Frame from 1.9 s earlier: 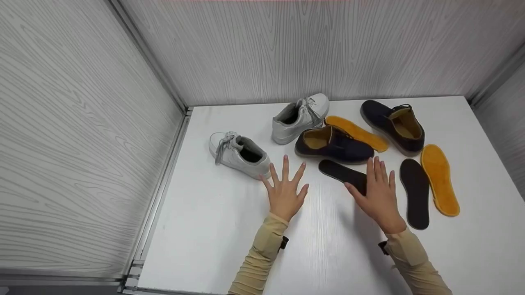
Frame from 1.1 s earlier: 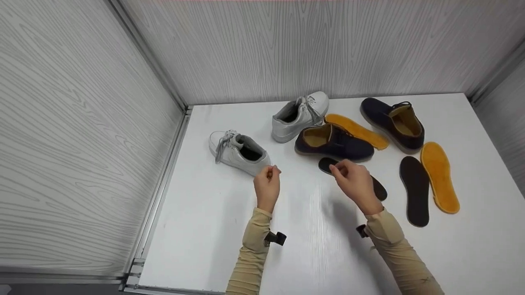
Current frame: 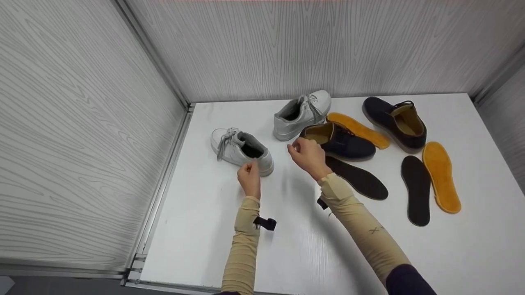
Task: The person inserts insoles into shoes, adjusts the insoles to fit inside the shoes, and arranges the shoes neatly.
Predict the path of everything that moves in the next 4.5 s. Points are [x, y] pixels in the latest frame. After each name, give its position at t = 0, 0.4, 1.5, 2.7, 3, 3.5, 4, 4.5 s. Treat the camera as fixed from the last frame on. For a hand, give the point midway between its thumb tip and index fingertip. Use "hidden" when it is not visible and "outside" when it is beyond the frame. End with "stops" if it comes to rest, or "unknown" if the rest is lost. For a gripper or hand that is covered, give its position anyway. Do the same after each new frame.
white lace-up sneaker: [241, 152] [241, 152] [241, 150] [242, 149] [243, 149] [250, 147] [264, 153] [286, 172]
left hand: [252, 161] [253, 158] [250, 160] [250, 159] [250, 160] [254, 162] [261, 173] [278, 195]
right hand: [288, 143] [276, 144] [263, 152] [263, 152] [264, 153] [273, 155] [284, 172] [298, 201]

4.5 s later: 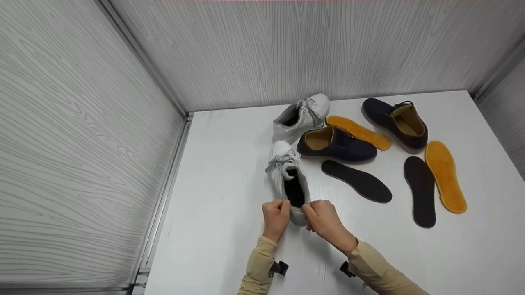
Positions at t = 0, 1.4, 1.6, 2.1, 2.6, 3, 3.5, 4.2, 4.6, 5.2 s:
white lace-up sneaker: [288, 180] [310, 197] [311, 197] [312, 198] [313, 199] stops
left hand: [280, 203] [297, 223] [298, 222] [304, 197] [304, 182] [301, 181] [303, 180] stops
right hand: [301, 209] [319, 234] [321, 232] [320, 193] [320, 188] [320, 185] [315, 178] stops

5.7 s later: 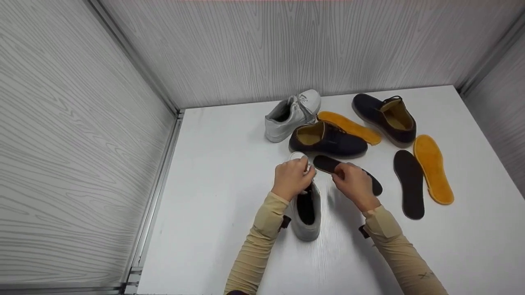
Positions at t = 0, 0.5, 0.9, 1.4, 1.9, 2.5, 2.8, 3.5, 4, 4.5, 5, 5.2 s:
dark brown insole: [331, 165] [347, 173] [350, 174] [350, 177] [351, 178] [352, 180] [354, 179] [359, 178] [358, 170] [349, 170] [331, 181] [327, 182]
left hand: [304, 164] [319, 156] [328, 160] [325, 162] [322, 162] [323, 162] [322, 162] [327, 164] [330, 165] [322, 167] [319, 179] [317, 180]
right hand: [331, 170] [349, 175] [353, 178] [353, 180] [356, 182] [360, 182] [362, 181] [366, 178] [364, 170] [357, 168] [350, 167] [351, 165]

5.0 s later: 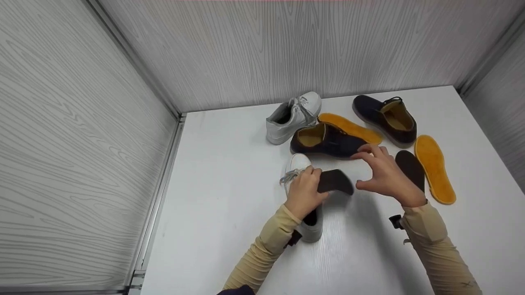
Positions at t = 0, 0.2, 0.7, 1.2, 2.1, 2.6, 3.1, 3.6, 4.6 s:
white lace-up sneaker: [297, 169] [297, 169] [297, 169] [297, 169] [297, 169] [297, 169] [297, 169] [297, 169] [311, 195]
dark brown insole: [332, 180] [330, 180] [323, 172] [322, 179] [331, 182] [332, 184] [332, 185] [334, 184] [339, 174]
left hand: [320, 180] [318, 181] [312, 177] [315, 183] [322, 191] [324, 195] [328, 198] [331, 197] [305, 181]
right hand: [351, 168] [352, 166] [362, 157] [341, 160] [338, 153] [334, 152] [328, 160] [329, 158] [332, 146]

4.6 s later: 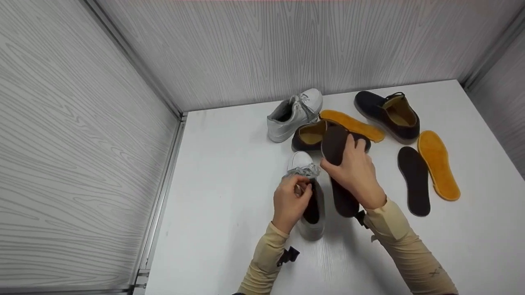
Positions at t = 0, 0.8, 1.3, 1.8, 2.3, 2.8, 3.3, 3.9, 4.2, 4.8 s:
white lace-up sneaker: [309, 195] [305, 194] [308, 185] [306, 183] [308, 182] [310, 181] stops
dark brown insole: [340, 172] [333, 213] [327, 230] [320, 221] [319, 221] [316, 212] [312, 202] [310, 199] stops
right hand: [334, 143] [318, 182] [312, 211] [307, 207] [309, 219] [309, 213] [304, 204] [300, 195] [301, 200] [303, 215]

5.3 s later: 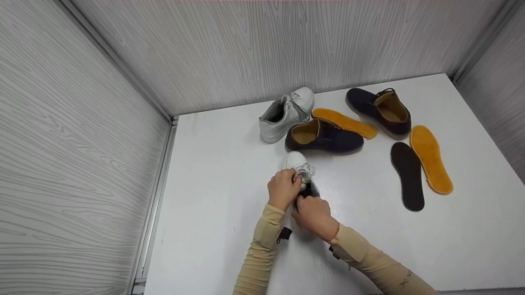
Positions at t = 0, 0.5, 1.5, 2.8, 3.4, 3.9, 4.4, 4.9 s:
right hand: [297, 205] [297, 204] [306, 212] [306, 208] [303, 209] stops

